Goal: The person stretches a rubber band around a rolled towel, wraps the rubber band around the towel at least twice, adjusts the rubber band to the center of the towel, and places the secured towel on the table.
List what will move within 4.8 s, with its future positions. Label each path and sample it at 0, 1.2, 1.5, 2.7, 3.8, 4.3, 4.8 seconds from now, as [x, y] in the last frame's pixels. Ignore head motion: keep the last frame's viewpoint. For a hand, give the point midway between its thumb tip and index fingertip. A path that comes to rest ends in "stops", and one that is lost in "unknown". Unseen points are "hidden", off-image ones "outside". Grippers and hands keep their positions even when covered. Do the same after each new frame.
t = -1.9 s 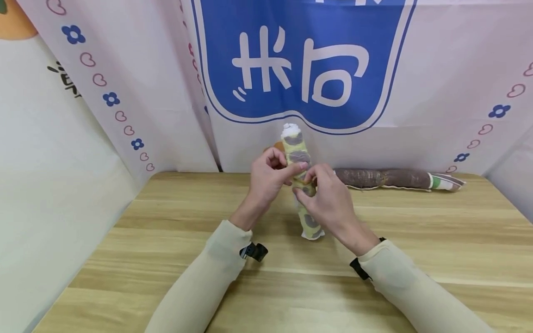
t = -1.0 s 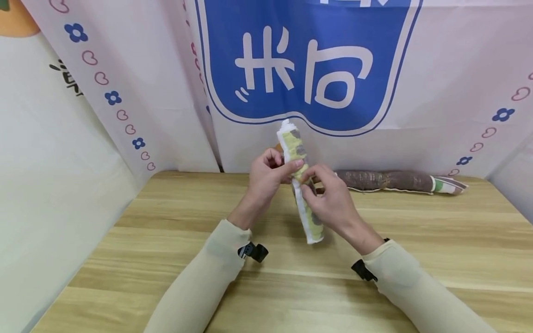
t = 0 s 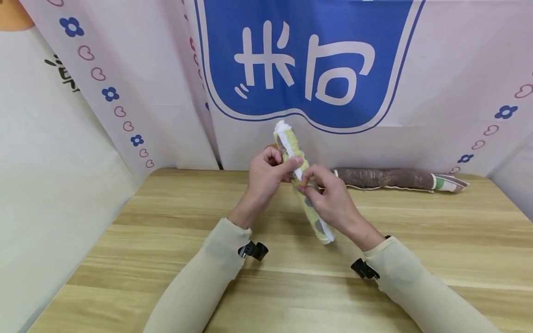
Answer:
left hand: [282, 161] [283, 163] [284, 162] [284, 163] [292, 165] stops

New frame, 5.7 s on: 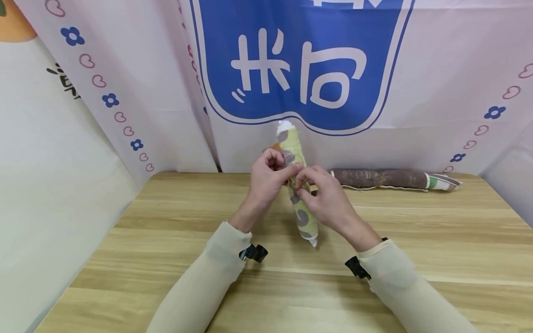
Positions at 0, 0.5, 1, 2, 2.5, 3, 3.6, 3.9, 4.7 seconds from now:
rolled yellow and gray towel: [297, 184] [296, 186] [296, 185] [291, 168] [303, 164] [309, 172] [312, 188] [313, 186] [334, 187]
yellow rubber band: [297, 184] [297, 184] [296, 184] [292, 169] [304, 166] [313, 175] [319, 189] [320, 187] [337, 187]
left hand: [283, 164] [281, 167] [283, 168] [272, 155] [279, 156] [272, 159] [279, 186] [278, 184] [296, 187]
right hand: [290, 188] [292, 186] [290, 188] [289, 177] [304, 179] [317, 183] [325, 192] [330, 190] [356, 189]

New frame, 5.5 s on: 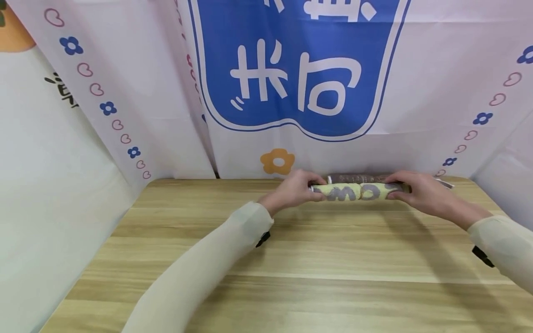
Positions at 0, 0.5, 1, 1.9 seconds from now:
rolled yellow and gray towel: [356, 191] [368, 194] [374, 196] [372, 198]
yellow rubber band: [361, 191] [370, 194] [376, 196] [375, 198]
left hand: [319, 194] [330, 196] [334, 196] [335, 198]
right hand: [378, 191] [386, 192] [391, 194] [390, 196]

